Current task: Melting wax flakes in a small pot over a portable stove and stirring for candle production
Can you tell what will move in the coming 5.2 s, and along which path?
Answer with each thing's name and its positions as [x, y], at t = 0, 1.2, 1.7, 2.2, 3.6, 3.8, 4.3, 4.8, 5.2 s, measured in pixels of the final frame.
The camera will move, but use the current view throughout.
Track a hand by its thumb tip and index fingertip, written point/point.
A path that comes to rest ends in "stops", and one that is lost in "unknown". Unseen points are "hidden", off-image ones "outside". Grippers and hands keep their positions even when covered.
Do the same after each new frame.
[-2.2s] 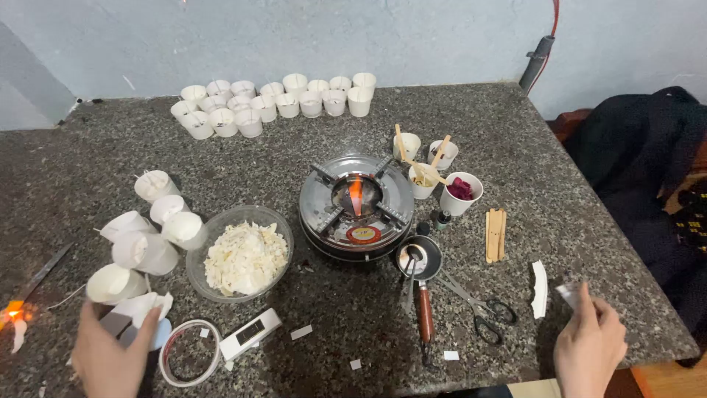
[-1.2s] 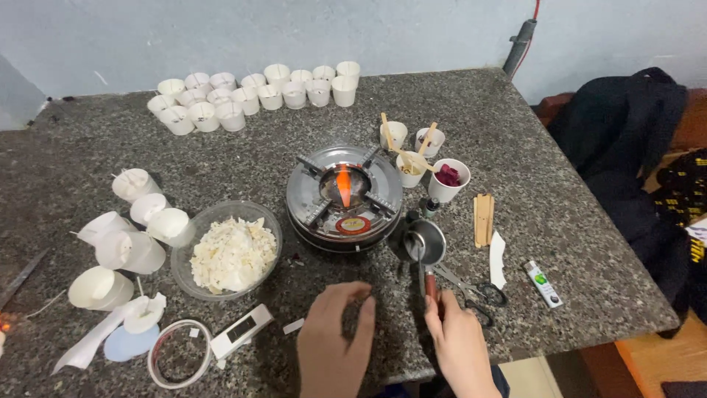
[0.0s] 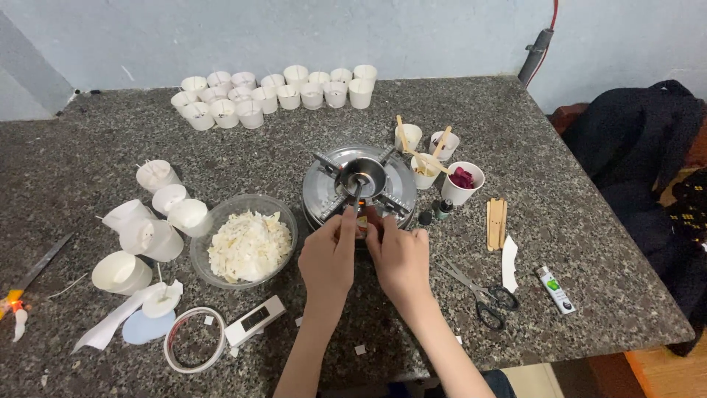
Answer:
metal spoon: [358, 197] [334, 192] [339, 205] [330, 228] [265, 255] [249, 262] hidden hidden hidden
left hand: [348, 209]/[359, 244] [318, 209]/[341, 229] [317, 222]/[341, 245] [321, 259]/[335, 272] [264, 283]/[238, 270] [259, 283]/[244, 286] stops
right hand: [367, 225]/[380, 235] [371, 221]/[381, 233] [365, 236]/[384, 241] [355, 261]/[359, 250] [271, 267]/[265, 262] [265, 274]/[256, 273] [264, 274]/[263, 271] [265, 269]/[266, 269] [272, 274]/[262, 272]

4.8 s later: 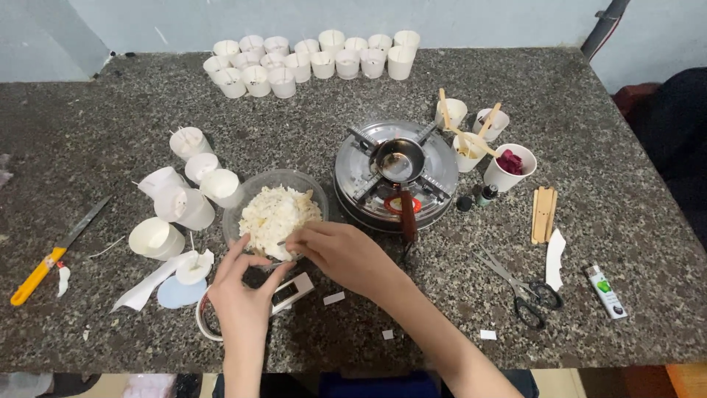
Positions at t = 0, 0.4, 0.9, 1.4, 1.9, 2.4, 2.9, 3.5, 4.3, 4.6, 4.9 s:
metal spoon: hidden hidden hidden [296, 241] [290, 237] [411, 145] [422, 147] [278, 251] [295, 245] [323, 208] [432, 152]
left hand: [287, 265]/[272, 266] [286, 264]/[273, 267] [285, 268]/[273, 268] [278, 259]/[272, 255] [235, 267]/[248, 256] [253, 262]/[260, 252] [279, 270]/[256, 254] [281, 275]/[253, 266] [282, 275]/[249, 264] [265, 273]/[236, 253] [265, 241]/[254, 242]
right hand: [295, 249]/[296, 249] [301, 253]/[291, 251] [291, 258]/[279, 263] [304, 215]/[298, 237] [306, 209]/[294, 226] [440, 122]/[422, 136] [443, 144]/[428, 145] [288, 261]/[279, 257] [314, 230]/[298, 243] [353, 202]/[336, 203] [467, 145]/[442, 149]

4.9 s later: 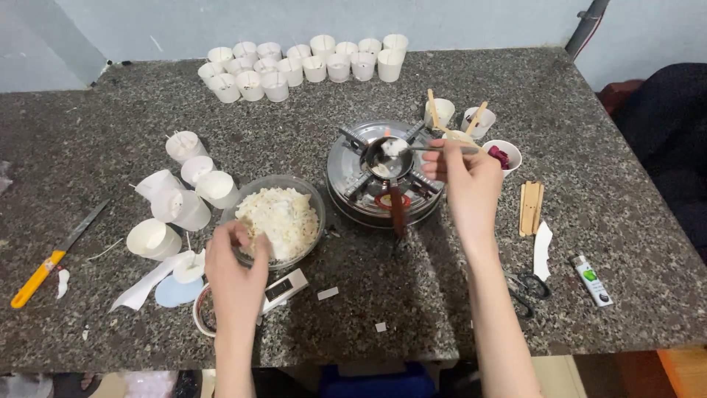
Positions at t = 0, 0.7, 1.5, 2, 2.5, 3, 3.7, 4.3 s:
metal spoon: [418, 148] [334, 195] [310, 238] [307, 243] [312, 233] [283, 261] [280, 247] hidden
left hand: [259, 239]/[248, 240] [294, 261]/[277, 246] [300, 278]/[284, 261] [296, 285]/[281, 266] [283, 283]/[250, 257] [279, 278]/[261, 277] stops
right hand: [450, 140]/[427, 146] [351, 197]/[343, 192] [316, 215]/[311, 241] [320, 222]/[307, 244] [322, 215]/[314, 228] [299, 267]/[289, 260] [290, 260]/[286, 255] [291, 277]/[285, 269]

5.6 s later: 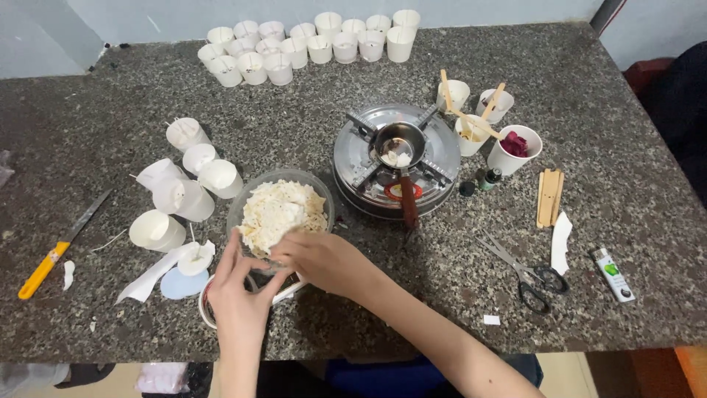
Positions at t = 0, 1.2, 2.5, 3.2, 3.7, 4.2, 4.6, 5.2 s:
metal spoon: hidden [425, 141] [419, 152] [418, 147] [421, 153] [419, 160] [431, 146] [423, 127]
left hand: [286, 270]/[271, 271] [318, 272]/[277, 246] [387, 185]/[376, 179] [387, 200]/[372, 180] [386, 201]/[374, 180] [388, 201]/[376, 179] [390, 201]/[376, 179] [383, 196]/[371, 171]
right hand: [293, 263]/[277, 258] [455, 116]/[428, 132] [434, 171]/[426, 162] [440, 164]/[430, 154] [447, 169]/[435, 159] [444, 169]/[430, 165] [450, 155]/[439, 149] [448, 112]/[426, 123]

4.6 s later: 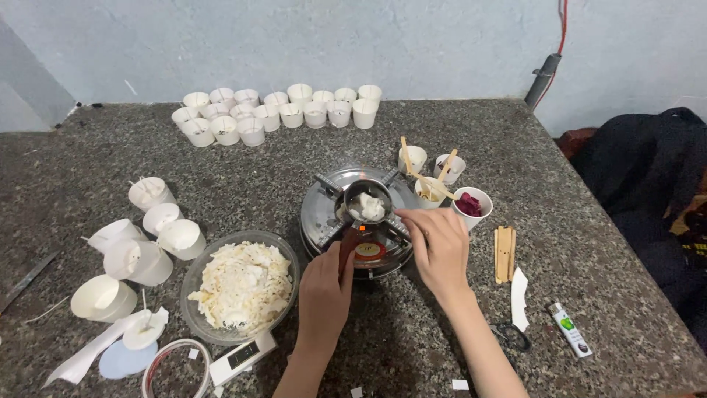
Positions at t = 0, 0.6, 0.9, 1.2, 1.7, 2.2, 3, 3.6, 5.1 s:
metal spoon: [390, 211] [382, 194] [384, 195] [384, 203] [375, 203] [380, 208] [381, 205] [375, 203] [378, 199]
right hand: [407, 220]/[398, 214] [403, 181]/[385, 190] [401, 188]/[395, 191] [408, 174]/[392, 199] [395, 206]/[386, 205] [400, 213]/[393, 211] [397, 205]/[396, 210] [386, 207]/[387, 209] [395, 183]/[381, 197]

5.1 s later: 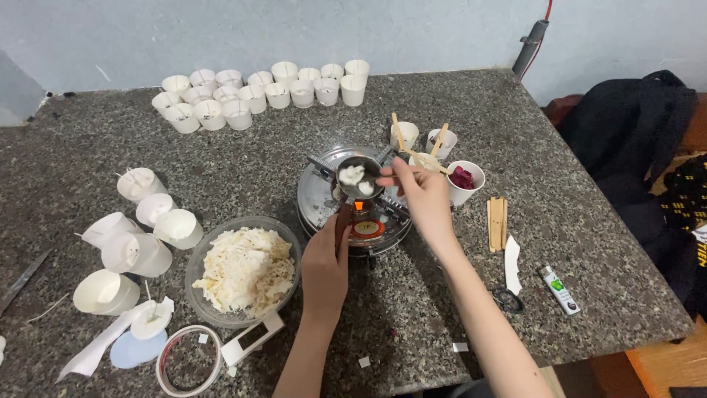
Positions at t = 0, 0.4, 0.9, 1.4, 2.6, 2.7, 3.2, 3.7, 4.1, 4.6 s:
right hand: [393, 160]/[380, 174] [387, 177]/[385, 176] [407, 160]/[391, 180] [403, 167]/[392, 181] [411, 163]/[390, 178] [409, 165]/[390, 177] [403, 166]/[387, 185] [393, 170]/[385, 174] [391, 181]/[386, 186] [390, 184]/[385, 190]

